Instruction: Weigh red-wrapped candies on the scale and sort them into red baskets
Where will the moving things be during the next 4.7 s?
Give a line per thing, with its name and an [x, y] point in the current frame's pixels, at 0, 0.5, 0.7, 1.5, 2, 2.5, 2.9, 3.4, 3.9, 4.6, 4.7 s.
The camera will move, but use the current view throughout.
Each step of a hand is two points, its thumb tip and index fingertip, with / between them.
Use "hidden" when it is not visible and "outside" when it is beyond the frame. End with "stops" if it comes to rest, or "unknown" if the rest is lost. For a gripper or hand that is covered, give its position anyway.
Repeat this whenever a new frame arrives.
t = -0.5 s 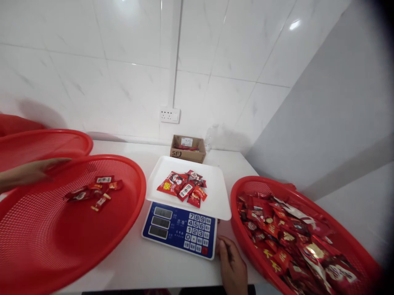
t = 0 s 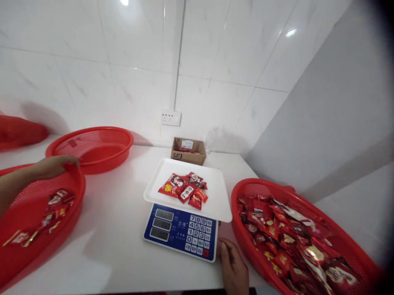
red plastic basket: [31, 221] [43, 196] stops
red plastic basket: [91, 149] [91, 148] [98, 152] [128, 151] stops
handful of red-wrapped candies: [175, 186] [175, 186] [175, 186] [181, 186] [185, 179] [147, 145] [130, 162] stops
handful of red-wrapped candies: [198, 192] [198, 192] [198, 192] [198, 192] [198, 192] [198, 192] [198, 192] [210, 193] [186, 156] [141, 159] [141, 159]
left hand: [69, 166]/[77, 167] [105, 164]/[108, 157] [119, 163]/[126, 158] [190, 199]/[191, 178] [191, 184]/[188, 183] [154, 148]/[148, 145] [196, 183]/[196, 168] [216, 201]/[211, 191] [190, 155]/[188, 155] [176, 163]/[174, 158] [188, 183]/[189, 174]

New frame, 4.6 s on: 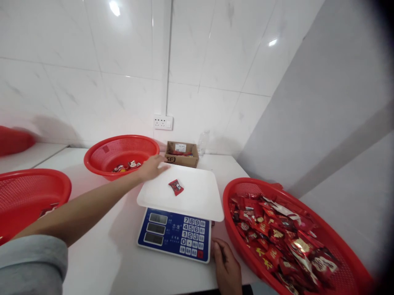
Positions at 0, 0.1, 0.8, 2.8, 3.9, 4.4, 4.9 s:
dark red wrapped candy: [176, 187] [178, 188] [153, 154] hidden hidden hidden hidden
small bunch of red-wrapped candies: hidden hidden hidden [233, 210] [173, 187] stops
left hand: [168, 166]/[167, 162] [181, 186]/[182, 177] [159, 154]/[154, 160] [170, 181]/[172, 180] [173, 205]/[180, 194] [172, 200]/[176, 194] [171, 200]/[175, 192]
right hand: [215, 244]/[211, 242] [215, 244]/[211, 242] [215, 244]/[210, 242] [240, 218]/[232, 210] [197, 186]/[194, 179] [244, 231]/[235, 219] [234, 216]/[231, 218]

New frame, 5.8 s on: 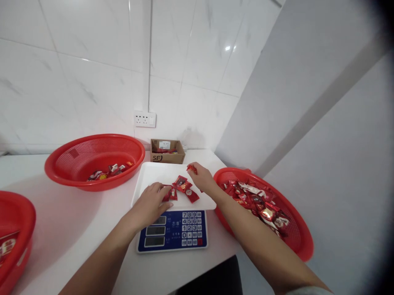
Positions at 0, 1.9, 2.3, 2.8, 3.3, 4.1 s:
small orange-red wrapped candy: [191, 168] [184, 175] stops
dark red wrapped candy: hidden [227, 194] [205, 196] [203, 191] [202, 186] hidden
left hand: [172, 202]/[174, 189] [159, 187]/[165, 179] [162, 189]/[167, 181] [166, 192]/[169, 184] [166, 196]/[169, 184] [168, 197]/[169, 184]
right hand: [190, 170]/[187, 169] [225, 189]/[227, 191] [200, 174]/[199, 175] [185, 173]/[184, 168] [203, 190]/[198, 186] [201, 186]/[196, 181]

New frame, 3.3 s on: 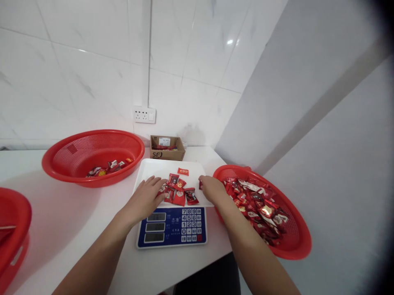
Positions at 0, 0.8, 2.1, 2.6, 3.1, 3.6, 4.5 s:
small bunch of red-wrapped candies: [179, 190] [179, 190] [179, 190] [173, 188] [167, 189] [163, 191] [176, 192]
left hand: [165, 192]/[168, 181] [167, 194]/[168, 181] [238, 206]/[243, 191] [183, 207]/[187, 188] [167, 190]/[168, 178] [150, 183]/[153, 177] [191, 193]/[186, 178]
right hand: [202, 187]/[197, 183] [201, 183]/[195, 178] [215, 226]/[209, 224] stops

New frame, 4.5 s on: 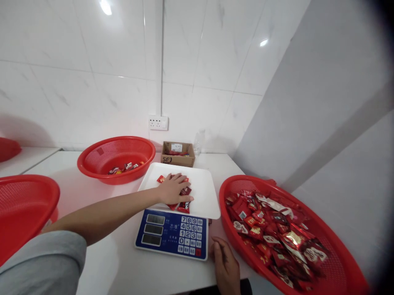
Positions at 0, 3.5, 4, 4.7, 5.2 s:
red plastic basket: [117, 159] hidden hidden [33, 199] [33, 199]
red plastic basket: hidden [67, 156] [67, 156] [115, 157] [118, 158]
small bunch of red-wrapped candies: [179, 197] [171, 192] stops

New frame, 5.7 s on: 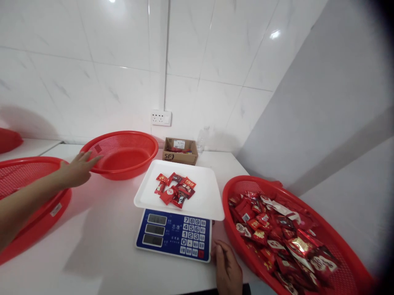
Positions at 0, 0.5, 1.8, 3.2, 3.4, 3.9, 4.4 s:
small orange-red wrapped candy: [190, 183] [190, 183] [190, 183] [191, 186] [191, 185] [175, 169] [136, 142]

